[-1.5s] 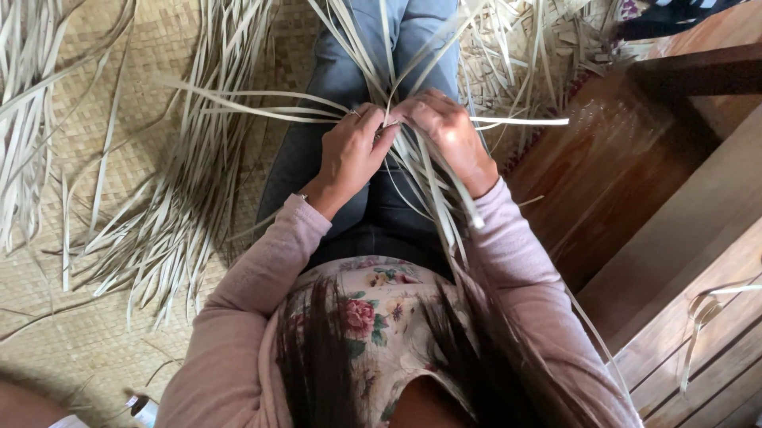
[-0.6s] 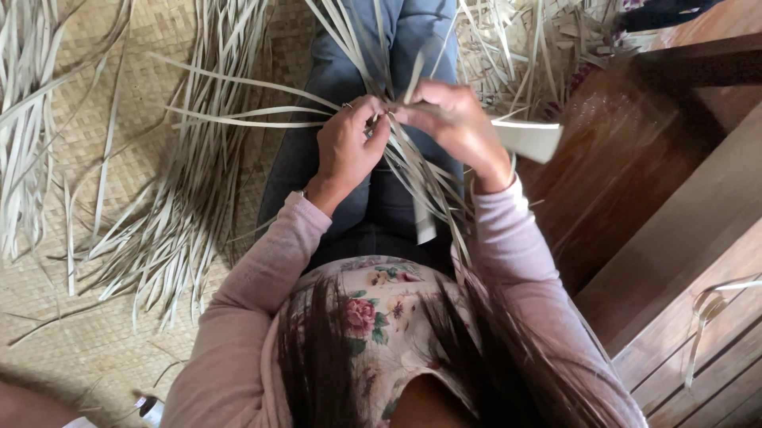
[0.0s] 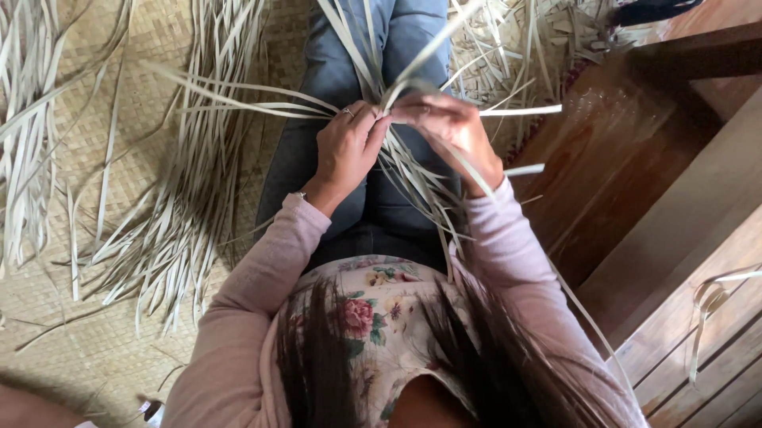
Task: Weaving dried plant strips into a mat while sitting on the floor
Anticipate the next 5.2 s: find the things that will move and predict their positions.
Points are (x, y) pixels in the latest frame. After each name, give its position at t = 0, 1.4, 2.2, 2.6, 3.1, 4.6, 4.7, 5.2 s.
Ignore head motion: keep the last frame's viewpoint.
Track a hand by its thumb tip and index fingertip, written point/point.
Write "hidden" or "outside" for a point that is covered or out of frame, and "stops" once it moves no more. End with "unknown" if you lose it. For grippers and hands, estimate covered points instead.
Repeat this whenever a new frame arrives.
partly woven bunch of dried strips: (386, 121) (364, 143) (347, 144) (351, 148) (357, 146) (362, 154) (356, 156) (348, 157)
left hand: (393, 119)/(381, 117) (381, 120)/(373, 121) (360, 134)/(359, 132) (358, 133)/(361, 134) (364, 140)/(369, 132) (371, 157)/(333, 122) (394, 152)/(336, 83) (247, 51)/(235, 46)
right hand: (405, 116)/(402, 121) (377, 142)/(383, 127) (369, 129)/(367, 129) (370, 137)/(370, 137) (377, 140)/(370, 141) (362, 157)/(377, 121) (367, 157)/(370, 118) (357, 150)/(371, 108)

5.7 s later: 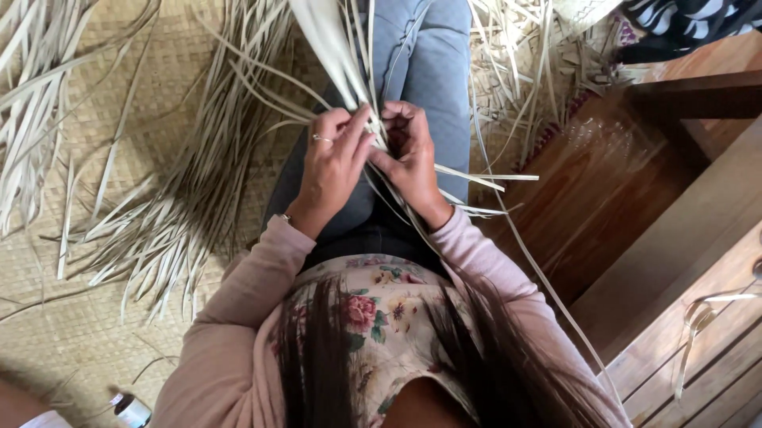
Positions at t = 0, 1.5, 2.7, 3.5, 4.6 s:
partly woven bunch of dried strips: (375, 133) (339, 152) (407, 149) stops
single long dried plant strip: hidden hidden outside (427, 7) (425, 88)
left hand: (376, 139)/(374, 112) (345, 112)/(311, 77) (346, 79)/(270, 7) (408, 4)/(431, 21) outside
right hand: (359, 148)/(387, 107) (377, 160)/(345, 126) outside (382, 54)/(388, 49) (451, 182)/(453, 173)

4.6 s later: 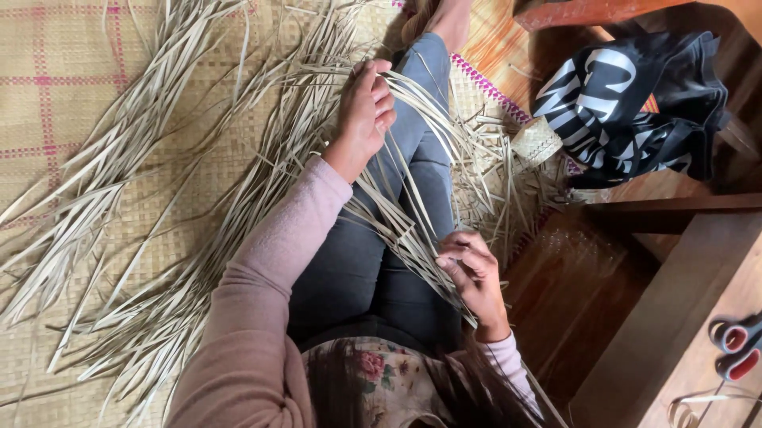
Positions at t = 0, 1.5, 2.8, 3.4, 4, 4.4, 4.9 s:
single long dried plant strip: (413, 196) (444, 199) (421, 155) (446, 204) (486, 181) (464, 223) (458, 227)
left hand: (370, 64)/(382, 66) (412, 227)/(410, 222) (380, 169)/(390, 173) (356, 239)/(360, 240) (420, 233)/(424, 226) (381, 273)/(382, 273) (365, 268)/(367, 268)
right hand: (435, 263)/(436, 256) (428, 225)/(420, 223) (415, 193)/(417, 168) (475, 178)/(464, 171) (453, 207)/(416, 185) (540, 173)/(518, 165) (551, 180)/(528, 171)

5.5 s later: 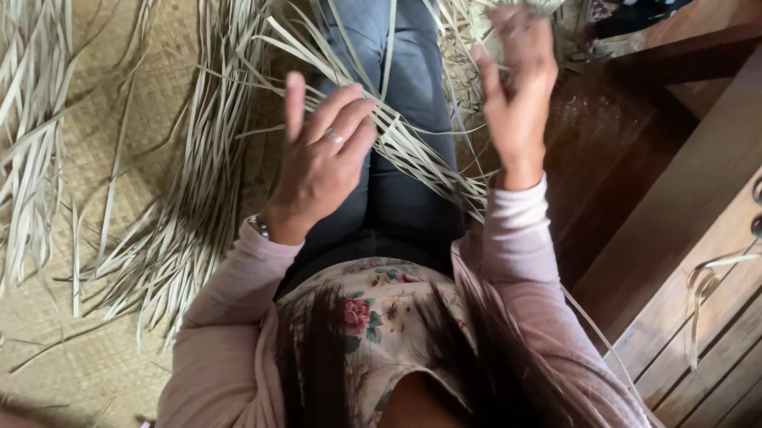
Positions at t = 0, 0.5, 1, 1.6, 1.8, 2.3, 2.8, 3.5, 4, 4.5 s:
partly woven bunch of dried strips: (388, 128) (382, 135) (373, 134) (365, 148) (385, 130) (384, 133) (384, 133) (381, 137) (391, 139) (391, 137)
single long dried plant strip: (412, 131) (378, 133) (370, 124) (333, 94) (326, 163) (290, 174) (291, 163) (297, 165) (306, 163) (307, 167)
left hand: (366, 112)/(373, 112) (377, 138)/(368, 142) (360, 131)/(353, 136) (334, 101)/(334, 104) (356, 79)/(356, 77) (377, 144)/(373, 144) (376, 140)/(370, 139) (366, 134)/(364, 135) (377, 137)/(377, 138) (377, 135)/(372, 135)
right hand: (474, 48)/(486, 7) (389, 130)/(391, 124) (382, 128)/(387, 102) (397, 156)/(384, 131) (405, 151)/(399, 117) (381, 188)/(401, 122) (382, 186)/(398, 126) (452, 147)/(443, 123) (492, 101)/(470, 90) (394, 144)/(395, 126)

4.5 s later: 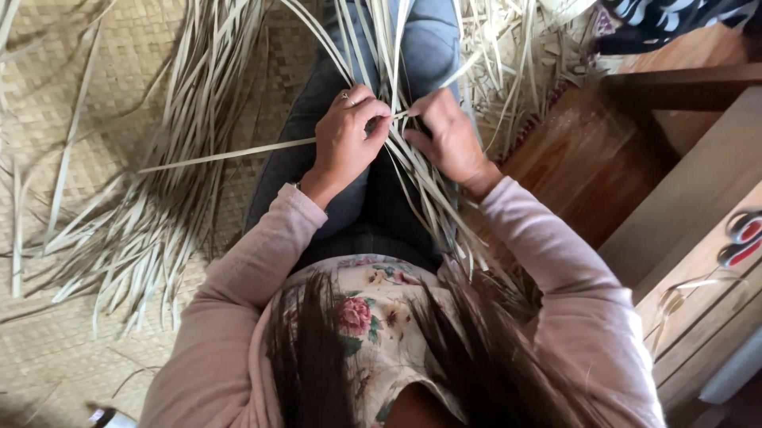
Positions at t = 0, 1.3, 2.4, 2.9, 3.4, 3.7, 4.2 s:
single long dried plant strip: (307, 141) (314, 136) (320, 133) (320, 132) stops
left hand: (389, 119)/(385, 118) (396, 123)/(396, 124) (407, 121)/(399, 117) (405, 117)/(402, 116) (403, 120)/(405, 120) (413, 122)/(408, 120) (414, 120)/(413, 120)
right hand: (403, 132)/(409, 112) (406, 136)/(399, 131) (408, 112)/(414, 106) (412, 117)/(414, 120) (424, 141)/(412, 133) (418, 111)/(412, 108) (418, 120)/(418, 111)

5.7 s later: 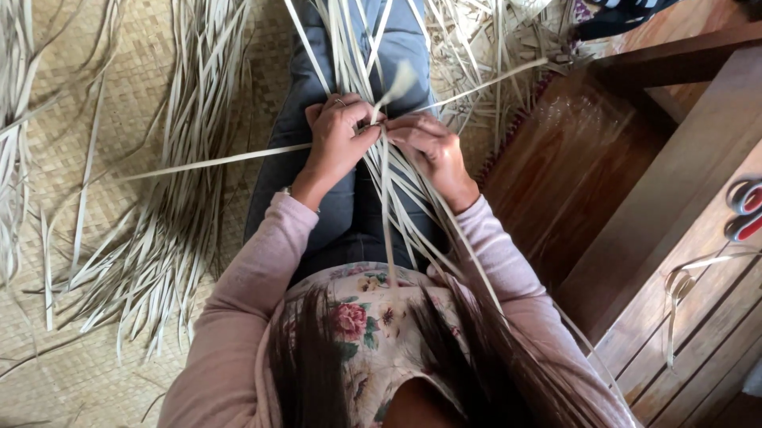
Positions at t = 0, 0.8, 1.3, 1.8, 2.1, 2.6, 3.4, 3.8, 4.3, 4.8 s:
partly woven bunch of dried strips: (381, 131) (381, 127) (374, 130) (362, 132) (362, 131) (356, 129) (349, 122) stops
single long dried plant strip: (304, 146) (305, 145) (297, 145) (265, 132) (267, 139) (265, 139) (264, 142) (264, 137) (261, 133) (265, 124)
left hand: (383, 127)/(376, 123) (387, 119)/(370, 122) (380, 117)/(369, 119) (349, 129)/(332, 124) (348, 131)/(337, 124) (347, 123)/(332, 118) (343, 117)/(341, 116) (338, 123)/(342, 124) (336, 122)/(339, 124) (333, 121)/(335, 127)
right hand: (392, 135)/(388, 137) (394, 128)/(390, 114) (374, 130)/(379, 121) (376, 129)/(381, 124) (378, 127)/(379, 121) (355, 134)/(371, 116) (351, 129)/(342, 116) (355, 116)/(352, 111) (351, 109)/(345, 107) (348, 125)/(348, 122)

